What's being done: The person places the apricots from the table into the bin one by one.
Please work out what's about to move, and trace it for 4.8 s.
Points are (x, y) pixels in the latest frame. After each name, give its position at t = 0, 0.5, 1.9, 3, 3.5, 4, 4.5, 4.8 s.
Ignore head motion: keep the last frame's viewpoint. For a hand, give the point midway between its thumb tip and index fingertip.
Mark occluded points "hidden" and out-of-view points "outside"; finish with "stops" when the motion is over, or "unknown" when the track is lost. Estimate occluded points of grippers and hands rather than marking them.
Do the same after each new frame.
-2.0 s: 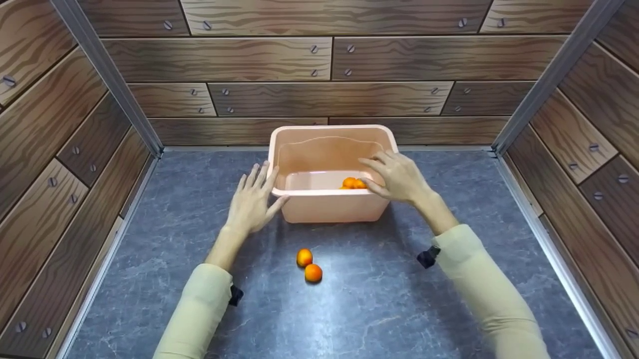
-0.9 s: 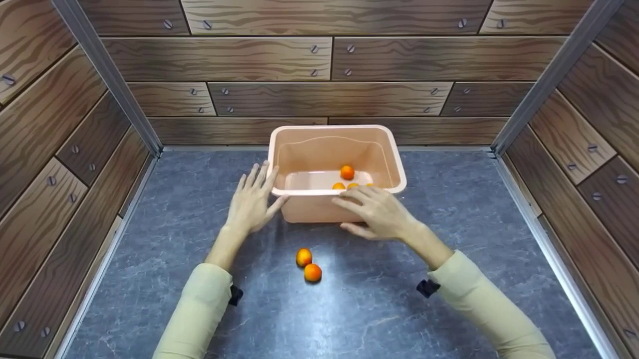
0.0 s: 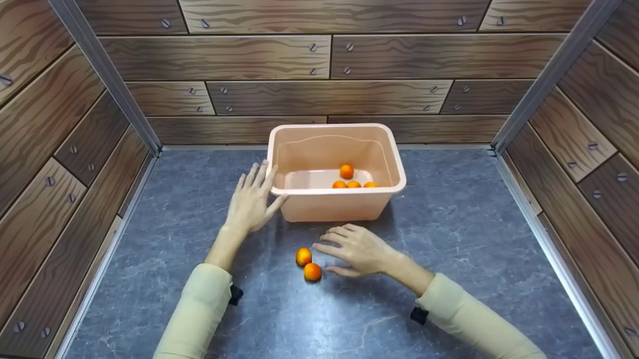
orange apricot: (313, 272) (313, 272) (312, 275) (318, 261) (322, 250) (330, 234) (337, 220) (338, 211)
right hand: (330, 261) (324, 274) (319, 282) (325, 267) (329, 256) (337, 241) (342, 227) (344, 219)

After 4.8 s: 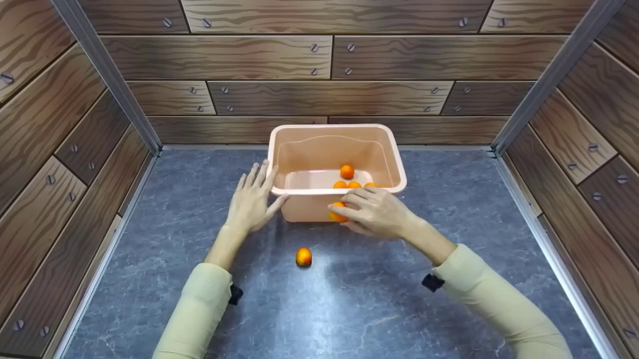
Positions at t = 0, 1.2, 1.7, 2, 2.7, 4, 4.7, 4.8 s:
orange apricot: (338, 211) (358, 172) (363, 167) (364, 168) (360, 181) stops
right hand: (344, 219) (362, 180) (367, 175) (367, 175) (361, 184) (326, 230) (313, 250) (313, 252)

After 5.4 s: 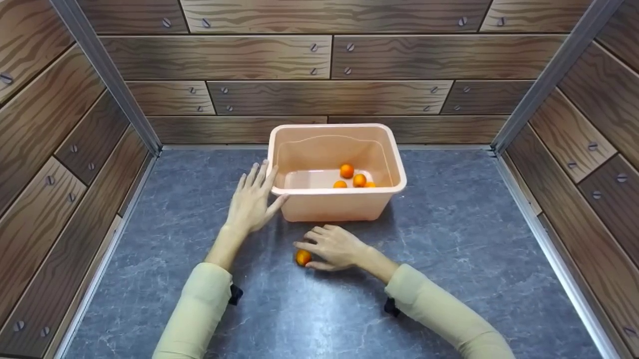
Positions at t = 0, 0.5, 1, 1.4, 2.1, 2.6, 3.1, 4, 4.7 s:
yellow-orange apricot: (303, 257) (303, 257) (303, 258) (304, 257) (305, 248) (309, 237) (310, 225) (337, 182) (359, 169)
right hand: (310, 258) (309, 263) (309, 262) (310, 261) (311, 255) (313, 243) (315, 231) (339, 189) (362, 176)

